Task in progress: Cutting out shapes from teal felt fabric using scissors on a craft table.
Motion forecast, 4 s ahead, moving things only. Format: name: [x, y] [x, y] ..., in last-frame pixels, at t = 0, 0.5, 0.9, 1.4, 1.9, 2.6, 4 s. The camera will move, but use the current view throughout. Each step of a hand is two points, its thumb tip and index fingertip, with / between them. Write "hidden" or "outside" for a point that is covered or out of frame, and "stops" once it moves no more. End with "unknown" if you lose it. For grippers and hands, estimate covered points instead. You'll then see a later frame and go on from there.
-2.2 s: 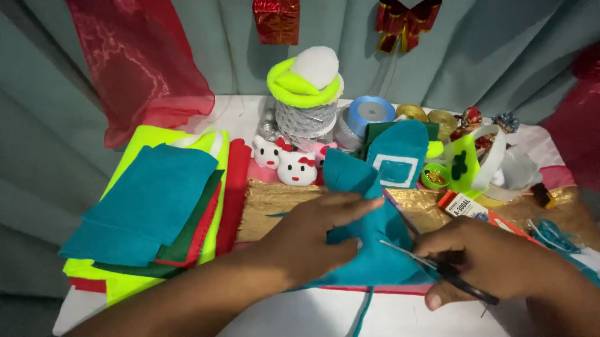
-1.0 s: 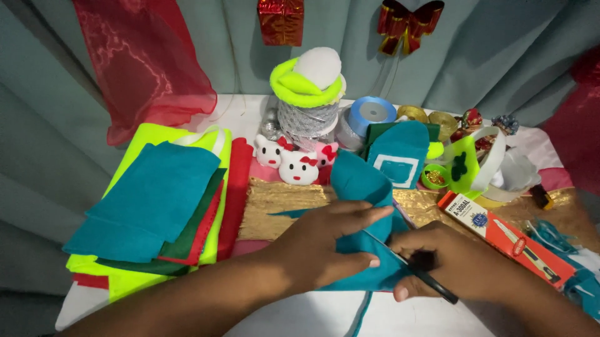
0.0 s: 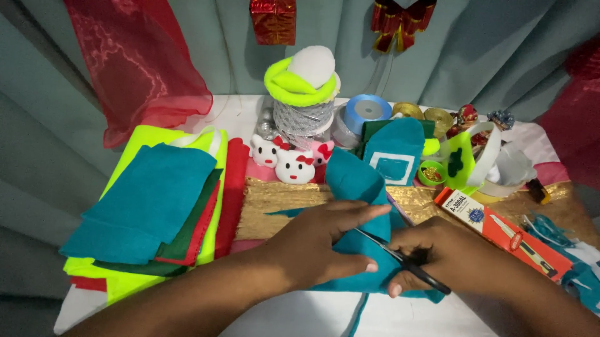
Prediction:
black-handled scissors: [403, 260] [440, 213] [482, 188] [417, 244] [452, 214] [449, 214] [442, 220]
large teal felt sheet: [366, 264] [374, 259] [377, 269] [356, 288] stops
small rectangular teal felt piece: [356, 178] [344, 170] [391, 183] [351, 210] [356, 205] [375, 200] [372, 224]
left hand: [372, 265]/[388, 206] [369, 259]/[379, 184] [367, 254]/[387, 223] [372, 235]/[382, 221] [350, 196]/[344, 174] [353, 193]/[361, 204] [348, 184]/[338, 209]
right hand: [391, 294]/[387, 269] [401, 243]/[413, 196] [438, 197]/[452, 170] [393, 272]/[392, 223] [415, 225]/[434, 181] [409, 220]/[430, 185] [409, 226]/[418, 181]

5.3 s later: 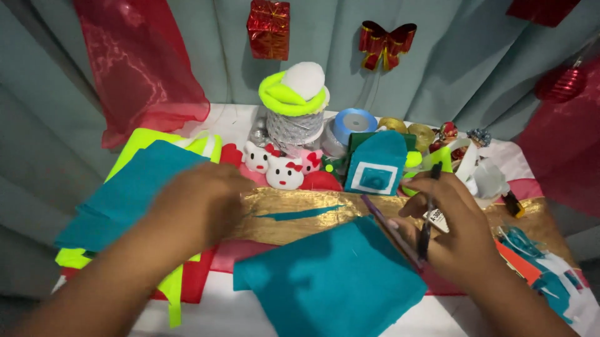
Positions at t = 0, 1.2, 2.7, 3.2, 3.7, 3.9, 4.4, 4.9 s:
black-handled scissors: [428, 215] [390, 229] [359, 201] [443, 186] [413, 207] [384, 235] [406, 215] [380, 232]
small rectangular teal felt piece: [150, 183] [175, 189] stops
tapered teal felt strip: [300, 213] [300, 213] [300, 213] [318, 211] [325, 210] [355, 227] [397, 209] [368, 227]
left hand: [239, 219]/[248, 206] [243, 186]/[264, 175] [238, 172]/[262, 150] [299, 226]/[316, 205] [319, 225]/[330, 193] [344, 239]/[353, 195] [330, 237]/[327, 208] [330, 255]/[352, 239]
right hand: [392, 225]/[402, 187] [371, 251]/[374, 201] [347, 213]/[349, 183] [416, 190]/[425, 171] [393, 207]/[391, 192] [354, 240]/[355, 211] [396, 221]/[383, 200] [371, 244]/[351, 220]

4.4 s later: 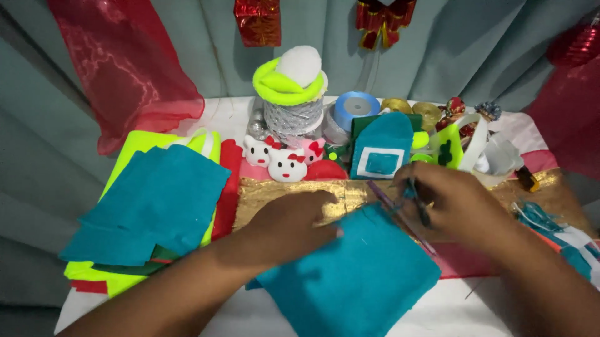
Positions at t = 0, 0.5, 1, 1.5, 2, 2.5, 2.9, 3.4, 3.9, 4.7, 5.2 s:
black-handled scissors: [418, 200] [393, 219] [408, 218] [369, 227] [421, 186] [391, 212] [381, 241] [341, 197] [315, 178] [312, 170] [315, 165]
large teal felt sheet: [352, 271] [347, 277] [313, 300] [288, 287] [268, 301] [262, 261] [312, 280] [300, 269] [282, 254] [287, 253] [303, 249]
tapered teal felt strip: [409, 195] [380, 215] [382, 192] [373, 232] [400, 174] [341, 212] [338, 217] [336, 222] [333, 227] [340, 232] [511, 178]
long thin teal felt strip: hidden hidden [369, 245] [355, 252] [343, 220] [334, 225] [338, 215] [345, 197] [329, 232] [337, 235] [482, 194]
left hand: [342, 229]/[336, 199] [343, 248]/[364, 230] [315, 265]/[348, 271] [311, 229]/[331, 242] [308, 270]/[323, 287] [304, 172]/[306, 183] [344, 229]/[356, 237] [331, 206]/[339, 206] [308, 179]/[311, 179] [306, 175]/[313, 180] [316, 190]/[322, 187]
right hand: [408, 207]/[393, 187] [383, 232]/[362, 210] [384, 210]/[373, 185] [380, 247]/[351, 227] [399, 191]/[400, 164] [371, 241]/[358, 184] [373, 287]/[358, 188] [364, 240]/[367, 182] [351, 235]/[328, 215] [356, 234]/[337, 221] [574, 171]/[551, 152]

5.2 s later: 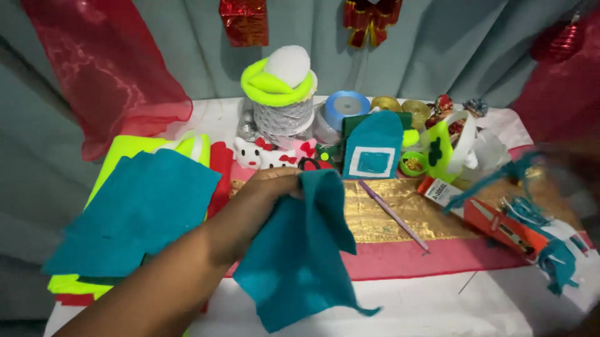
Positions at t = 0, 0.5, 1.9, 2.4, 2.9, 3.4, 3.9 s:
black-handled scissors: [309, 167] [318, 175] [286, 148] [296, 157] [297, 159] [312, 177] [316, 190]
large teal felt sheet: [300, 253] [314, 257] [318, 224] [322, 237] [320, 237] [313, 253] [316, 261]
tapered teal felt strip: [502, 174] [559, 241] [558, 241] hidden hidden hidden hidden
long thin teal felt strip: [473, 191] [560, 246] [582, 244] stops
purple pen: [394, 216] [394, 216] [403, 218] [395, 224] [386, 232] [374, 241] [374, 241]
left hand: [311, 192]/[318, 189] [318, 194]/[334, 191] [290, 171]/[299, 167] [297, 179]/[308, 167] [299, 180]/[313, 175] [304, 201]/[319, 195] [312, 206]/[323, 203]
right hand: [561, 166]/[538, 148] [572, 230]/[548, 217] [452, 237]/[442, 233] [415, 268]/[404, 248] [397, 260]/[386, 243] [455, 268]/[446, 251] [452, 297]/[446, 273]

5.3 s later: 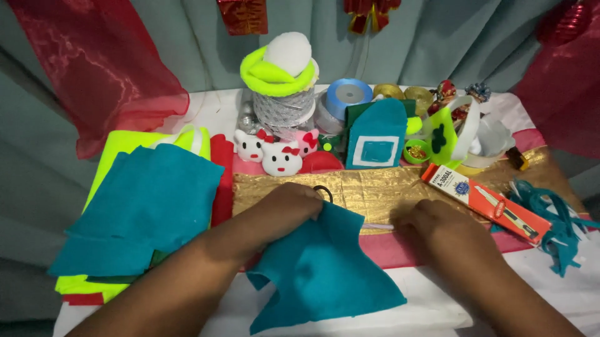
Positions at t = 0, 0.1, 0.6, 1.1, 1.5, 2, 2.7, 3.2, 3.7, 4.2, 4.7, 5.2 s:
black-handled scissors: [322, 196] [321, 195] [323, 195] [326, 197] [330, 200] [330, 203] [332, 198] [331, 170] [361, 202] [387, 172] [409, 146] [387, 165]
large teal felt sheet: [323, 270] [322, 269] [321, 270] [322, 271] [327, 272] [327, 271] [331, 267] [340, 247] [365, 263] [367, 257] [305, 248] [347, 254]
orange and white cutter box: [486, 203] [486, 203] [486, 203] [486, 203] [486, 203] [471, 197] [527, 119] [520, 129] [508, 143] stops
left hand: [316, 210]/[313, 219] [315, 211]/[309, 217] [316, 210]/[310, 217] [318, 212]/[314, 220] [323, 216]/[329, 226] [324, 220]/[328, 229] [324, 217]/[325, 223] [325, 196]/[345, 184] [356, 227]/[371, 214] [348, 215]/[363, 199] [329, 190]/[349, 156] [347, 206]/[339, 128]
right hand: [404, 233]/[394, 219] [419, 228]/[411, 224] [433, 236]/[421, 227] [572, 200]/[570, 202] [528, 169]/[531, 166] [485, 215]/[488, 199] [524, 122]/[551, 136] [447, 136]/[439, 130] [381, 216]/[362, 194] [392, 214]/[375, 204] [466, 139]/[458, 131] [416, 167]/[414, 159]

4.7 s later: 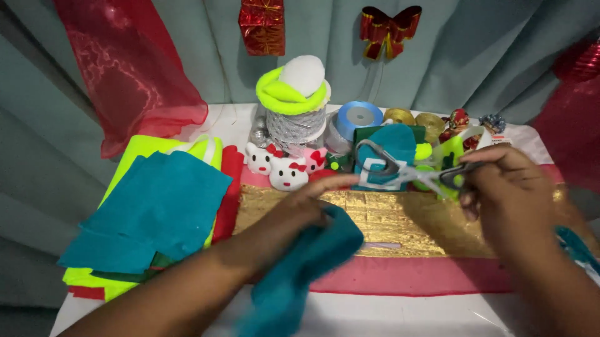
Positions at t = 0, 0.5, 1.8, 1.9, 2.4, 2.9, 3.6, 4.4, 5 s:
black-handled scissors: [412, 174] [389, 191] [379, 209] [375, 219] [387, 210] [389, 219] [389, 212] stops
large teal felt sheet: [300, 267] [341, 277] [289, 234] [296, 234] [314, 226] [310, 222] [310, 219] [304, 221] [320, 232]
purple pen: [377, 246] [377, 246] [377, 246] [377, 246] [377, 246] [377, 246] [387, 224] [411, 170] [458, 98]
left hand: [328, 211]/[352, 179] [344, 229]/[343, 151] [286, 153]/[311, 186] [291, 158]/[322, 168] [289, 169]/[307, 164] [284, 164]/[305, 157] [285, 164]/[306, 155] [284, 166]/[301, 158] [293, 176]/[305, 166]
right hand: [472, 172]/[464, 163] [420, 195]/[418, 187] [389, 218]/[396, 196] [396, 229]/[398, 219] [402, 218]/[405, 214] [404, 235]/[412, 233] [396, 221]/[394, 217] [455, 172]/[449, 171] [488, 70]/[482, 76]

